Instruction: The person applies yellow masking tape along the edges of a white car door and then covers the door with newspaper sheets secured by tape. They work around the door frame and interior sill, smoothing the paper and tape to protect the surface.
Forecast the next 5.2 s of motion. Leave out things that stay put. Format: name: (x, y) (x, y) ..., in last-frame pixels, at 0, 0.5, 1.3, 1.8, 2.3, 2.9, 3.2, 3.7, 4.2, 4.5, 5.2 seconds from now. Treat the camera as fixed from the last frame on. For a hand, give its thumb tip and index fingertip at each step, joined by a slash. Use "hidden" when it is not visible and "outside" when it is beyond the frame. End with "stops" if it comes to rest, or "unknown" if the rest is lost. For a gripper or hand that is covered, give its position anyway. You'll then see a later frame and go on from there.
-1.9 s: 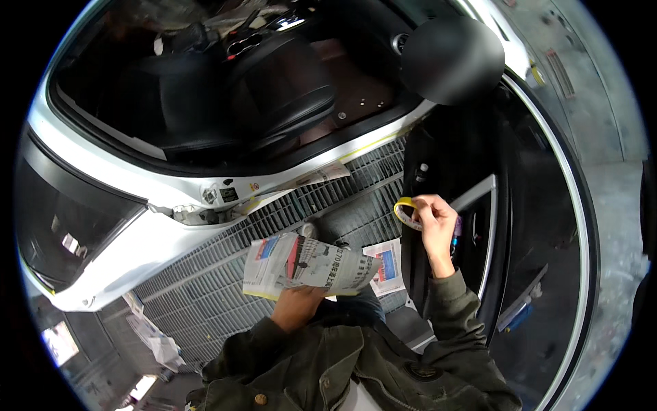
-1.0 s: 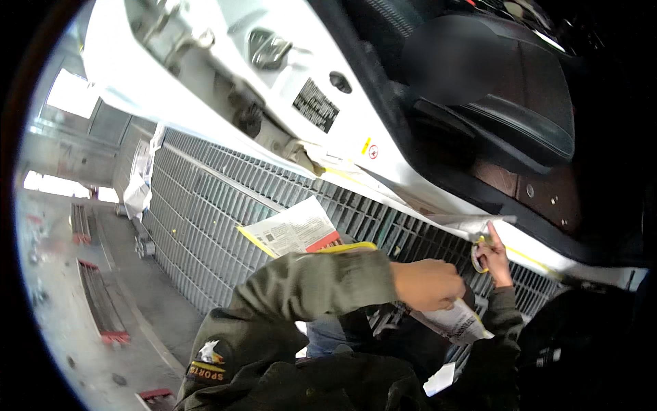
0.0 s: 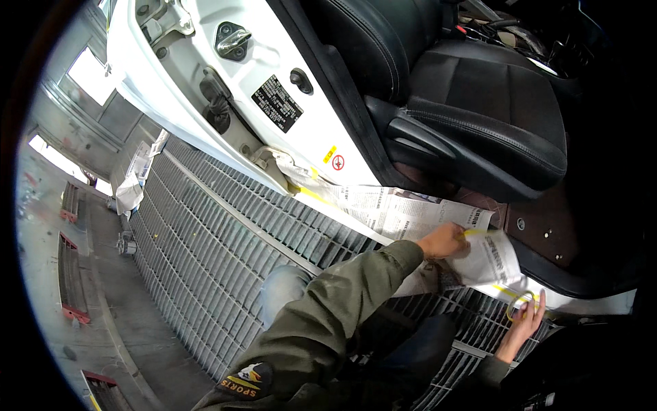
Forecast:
yellow masking tape roll: (520, 308) (405, 302) (457, 311) (505, 316) (506, 318) (527, 313) (529, 317) hidden hidden hidden hidden
tape-edged newspaper sheet with color photos: (452, 269) (474, 234) (488, 228) (498, 247) (489, 263) (493, 241) (493, 244) (497, 246) (494, 249) (495, 246) (497, 243)
left hand: (469, 247)/(464, 241) (456, 210)/(459, 213) (456, 226)/(456, 236) (442, 250)/(443, 243) (411, 268)/(410, 261) (429, 251)/(423, 248) (432, 254)/(428, 249) (439, 256)/(434, 253) (437, 256)/(431, 253) (429, 253)/(417, 254) (429, 285)/(451, 274)
right hand: (531, 299)/(541, 288) (437, 285)/(414, 279) (477, 306)/(472, 304) (522, 307)/(519, 305) (521, 309)/(517, 311) (529, 303)/(528, 301) (530, 304)/(527, 303) (535, 307)/(529, 309) (534, 305)/(530, 305) (533, 305)/(529, 305) (538, 298)/(535, 298)

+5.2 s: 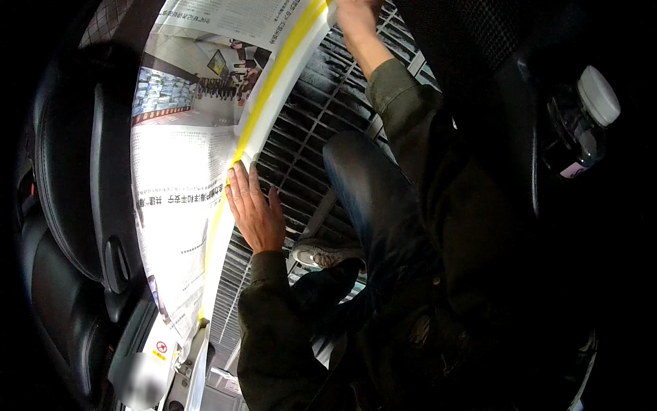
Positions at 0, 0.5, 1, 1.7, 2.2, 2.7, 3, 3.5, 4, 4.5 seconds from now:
yellow masking tape roll: hidden hidden hidden (347, 0) (358, 2) (337, 32) (324, 52) (302, 90) (265, 166) (248, 171)
tape-edged newspaper sheet with color photos: (200, 98) (205, 94) (207, 91) (207, 95) (209, 99) (210, 99) (211, 98) (215, 96) (231, 96) (229, 102)
left hand: (269, 192)/(250, 167) (276, 182)/(251, 154) (276, 177)/(253, 148) (273, 178)/(251, 148) unknown
right hand: outside outside/(330, 3) outside outside outside outside outside (267, 79)/(289, 79) (233, 170)/(254, 155) (227, 194)/(219, 172)

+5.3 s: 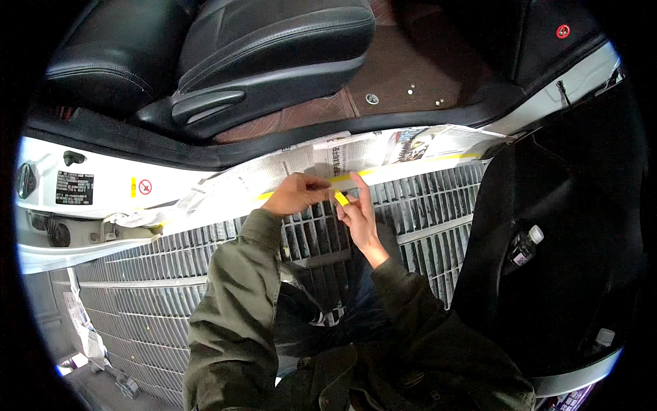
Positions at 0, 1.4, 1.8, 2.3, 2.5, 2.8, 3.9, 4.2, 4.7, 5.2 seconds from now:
yellow masking tape roll: (343, 201) (314, 212) (315, 210) (313, 215) (318, 238) (321, 251) (330, 241) (329, 247) (337, 254) (349, 251)
left hand: (326, 194)/(325, 189) (309, 157)/(295, 152) (313, 178)/(299, 175) (310, 178)/(298, 174) (312, 177)/(298, 174) (312, 183)/(300, 180) (280, 135)/(280, 128) (230, 212)/(225, 203) (202, 213)/(167, 212) (197, 221)/(194, 214)
right hand: (344, 202)/(351, 174) (312, 181)/(308, 190) (313, 186)/(309, 194) (315, 190)/(310, 196) (326, 214)/(320, 218) (325, 229)/(319, 233) (333, 224)/(326, 224) (330, 229)/(322, 224) (337, 235)/(328, 233) (348, 235)/(339, 233)

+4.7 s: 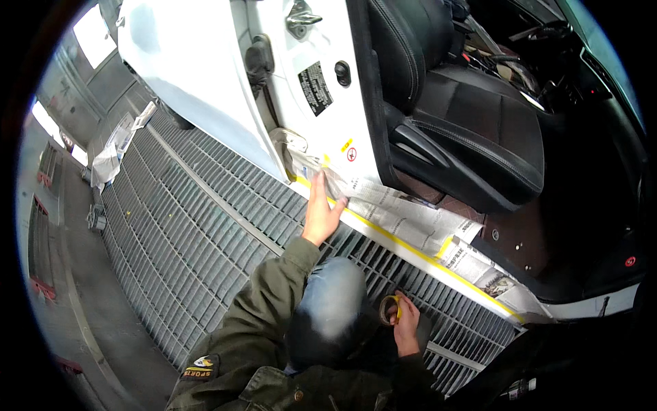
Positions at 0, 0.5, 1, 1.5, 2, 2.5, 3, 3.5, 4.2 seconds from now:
yellow masking tape roll: (390, 310) (397, 316) (393, 318) (388, 320) (386, 320) (387, 322) (389, 316) (387, 307) (435, 293)
left hand: (342, 199)/(319, 172) (316, 198)/(317, 192) (312, 193)/(311, 191) (341, 223)/(344, 226) (347, 242)/(350, 245) (366, 258)/(373, 258) (345, 228)/(348, 225) (352, 306)/(352, 271) (364, 327)/(372, 292)
right hand: (404, 298)/(397, 292) (408, 304)/(401, 299) (406, 306)/(399, 301) (399, 308)/(393, 303) (399, 308)/(393, 302) (397, 310)/(393, 305) (401, 306)/(397, 298) (398, 297)/(395, 290) (444, 284)/(446, 272)

